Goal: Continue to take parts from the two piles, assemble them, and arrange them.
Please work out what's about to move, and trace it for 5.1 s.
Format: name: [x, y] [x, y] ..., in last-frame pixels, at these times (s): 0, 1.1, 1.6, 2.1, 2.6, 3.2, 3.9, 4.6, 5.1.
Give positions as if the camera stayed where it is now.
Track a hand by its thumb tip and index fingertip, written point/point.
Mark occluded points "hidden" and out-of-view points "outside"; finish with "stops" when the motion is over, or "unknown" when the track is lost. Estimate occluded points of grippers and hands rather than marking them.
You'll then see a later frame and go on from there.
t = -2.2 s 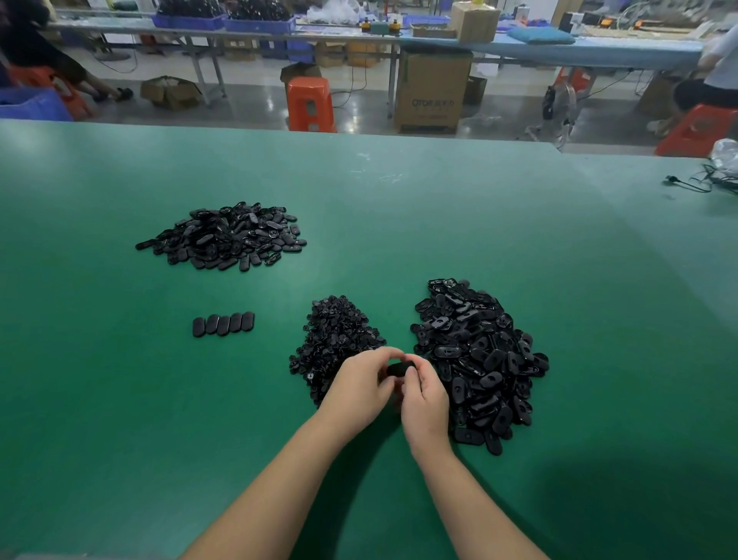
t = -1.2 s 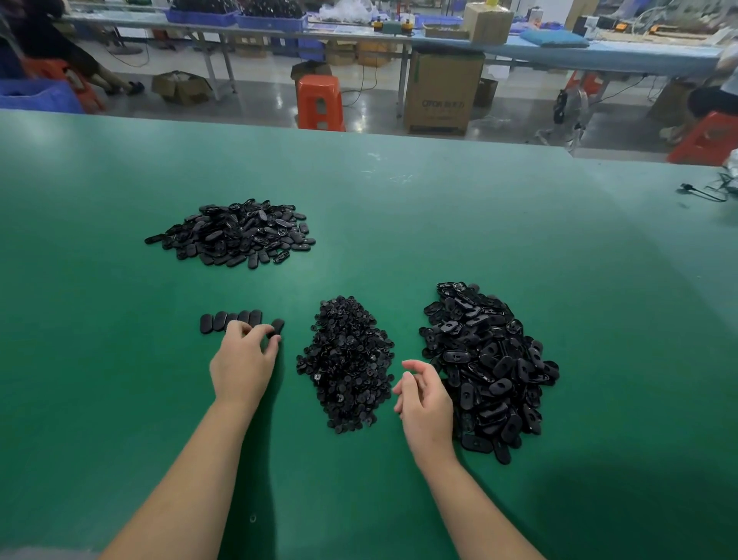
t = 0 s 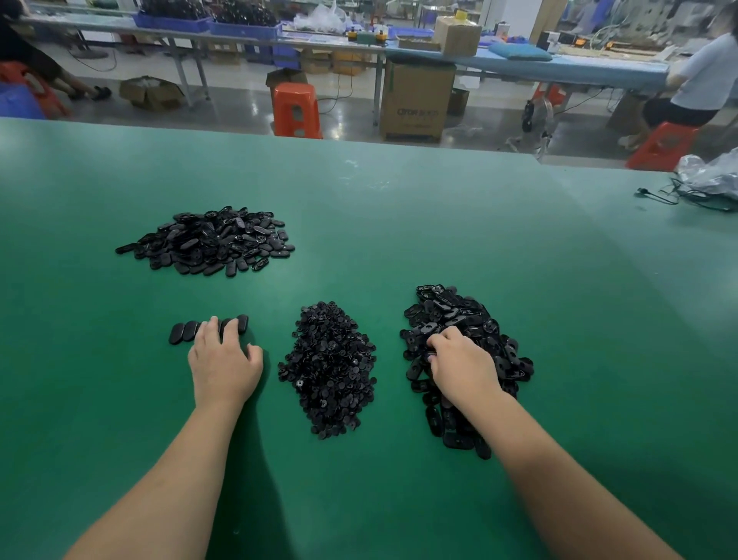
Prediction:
left hand: [246, 349]/[229, 327] [243, 354]/[233, 327] [246, 358]/[242, 328] [243, 352]/[241, 325] [359, 377]/[369, 365] [294, 326]/[301, 321] [274, 337]/[273, 343] [382, 362]/[378, 369] [389, 361]/[398, 364]
right hand: [432, 351]/[431, 340] [385, 363]/[385, 358] [394, 364]/[393, 345] [380, 366]/[381, 362] [391, 363]/[393, 360] [394, 357]/[389, 362] [393, 360]/[387, 352] [397, 362]/[389, 352] [397, 367]/[390, 353]

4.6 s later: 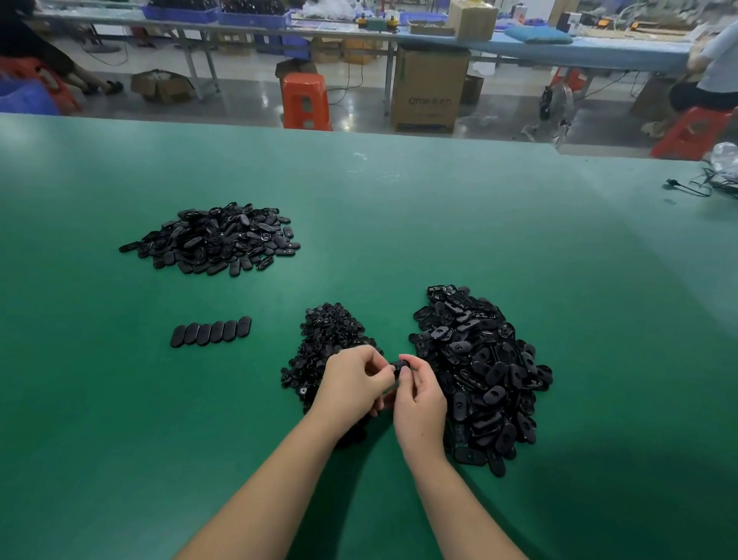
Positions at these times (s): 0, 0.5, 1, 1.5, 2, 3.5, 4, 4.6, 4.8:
left hand: [390, 370]/[386, 378] [396, 369]/[407, 373] [383, 370]/[391, 362] [379, 369]/[384, 367] [384, 366]/[387, 367] stops

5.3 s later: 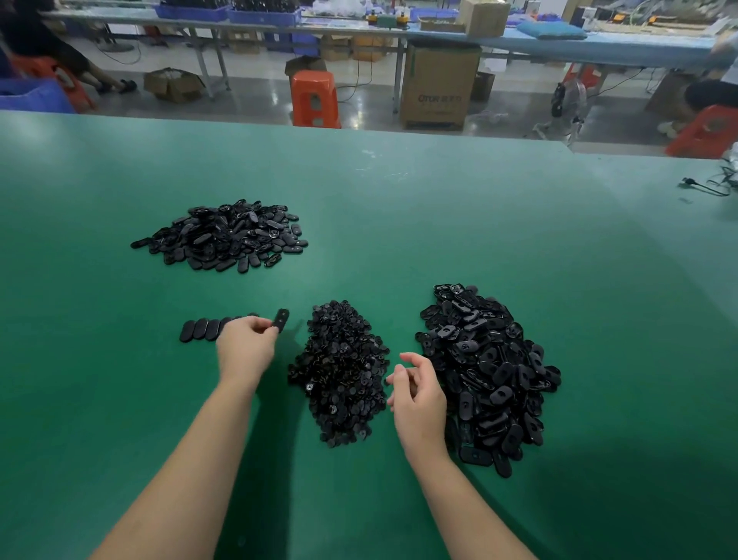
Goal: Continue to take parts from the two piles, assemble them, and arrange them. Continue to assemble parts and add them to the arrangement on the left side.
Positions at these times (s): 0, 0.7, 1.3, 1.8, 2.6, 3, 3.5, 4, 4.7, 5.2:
black oval plastic shell: [280, 320] [269, 321] [258, 319] stops
black oval plastic shell: hidden hidden hidden hidden hidden hidden [395, 335] [400, 354] [407, 350] [408, 349]
left hand: [273, 327]/[275, 327] [276, 340]/[270, 328] [270, 342]/[260, 325] [305, 352]/[304, 347] [306, 347]/[306, 353] [293, 341]/[296, 347] [297, 346]/[299, 346] [287, 345]/[290, 336] [317, 334]/[322, 324] [369, 339]/[367, 335]
right hand: [398, 367]/[396, 359] [396, 369]/[391, 366] [396, 371]/[389, 369] [395, 374]/[388, 370] [430, 345]/[432, 335] [439, 347]/[431, 342] [399, 343]/[390, 335] [400, 363]/[403, 347] [408, 361]/[411, 335] [410, 359]/[405, 353]

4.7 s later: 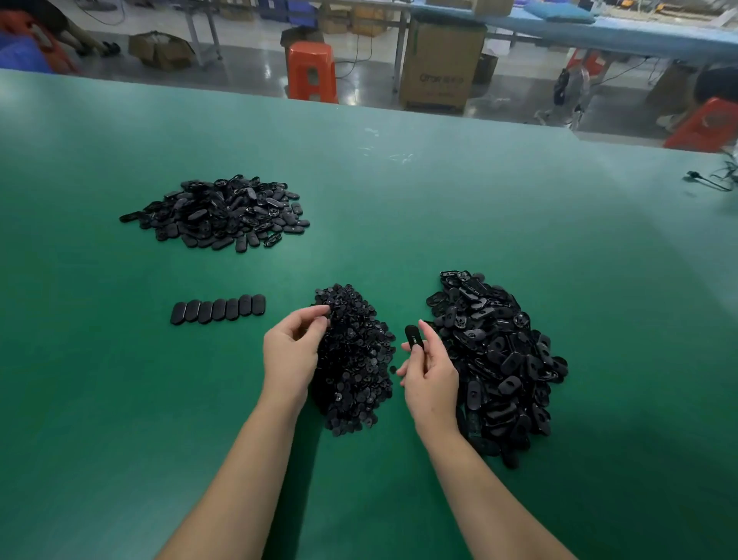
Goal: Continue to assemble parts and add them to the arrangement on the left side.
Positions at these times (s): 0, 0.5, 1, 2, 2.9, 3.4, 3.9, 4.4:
left hand: [322, 319]/[328, 309] [377, 326]/[374, 321] [393, 340]/[395, 340] [403, 341]/[404, 341] [408, 339]/[408, 338] [400, 342]/[407, 342] stops
right hand: [415, 348]/[419, 322] [418, 347]/[413, 341] [416, 347]/[417, 339] [418, 342]/[409, 340] stops

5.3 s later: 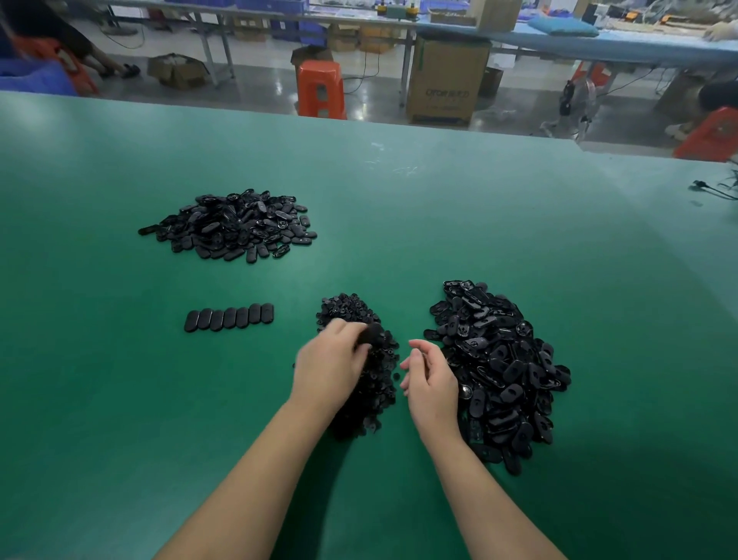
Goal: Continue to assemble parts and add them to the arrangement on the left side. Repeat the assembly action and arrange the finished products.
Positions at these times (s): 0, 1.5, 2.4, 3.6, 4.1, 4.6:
black oval plastic shell: [370, 334] hidden [268, 313] stops
black oval plastic shell: [431, 334] [431, 334] [425, 324] [408, 351] stops
left hand: [366, 341]/[364, 325] [305, 304]/[309, 298] [413, 318]/[415, 322] [298, 360]/[302, 347] [300, 357]/[303, 358] [300, 356]/[300, 356]
right hand: [416, 352]/[407, 346] [399, 360]/[391, 371] [423, 354]/[417, 347] [411, 355]/[405, 350] stops

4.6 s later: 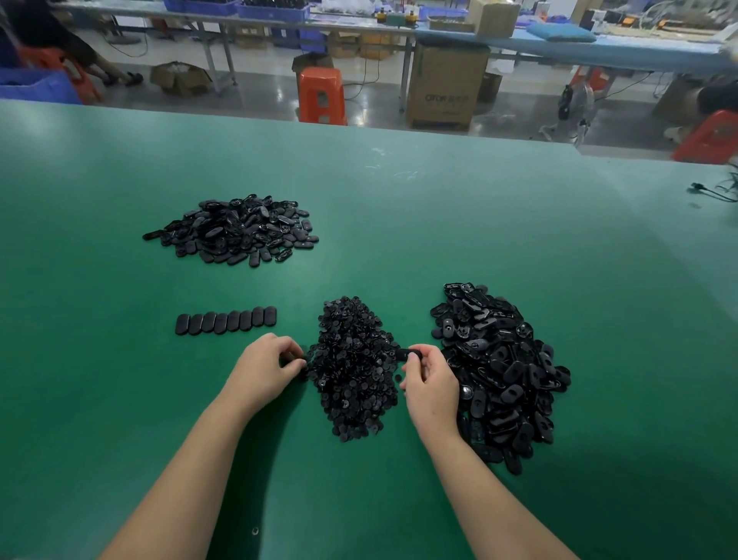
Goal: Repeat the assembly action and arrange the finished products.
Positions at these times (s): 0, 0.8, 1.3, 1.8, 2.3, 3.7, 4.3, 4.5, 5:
black oval plastic shell: [409, 354] [406, 354] [420, 348] [426, 349] [411, 348] [413, 350] [416, 350] [412, 347] [419, 350]
left hand: [302, 358]/[302, 358] [383, 348]/[390, 342] [390, 344]/[398, 346] [396, 346]/[404, 343] [396, 352]/[397, 352] [404, 346]/[407, 347] [405, 347]/[408, 348] [410, 345]/[409, 338] [412, 352]/[410, 351]
right hand: [412, 356]/[406, 354] [419, 357]/[407, 350] [416, 354]/[423, 356] [423, 353]/[420, 353] [407, 357]/[406, 352] [422, 354]/[408, 356] [422, 354]/[409, 355] [424, 354]/[409, 357] [423, 352]/[416, 364]

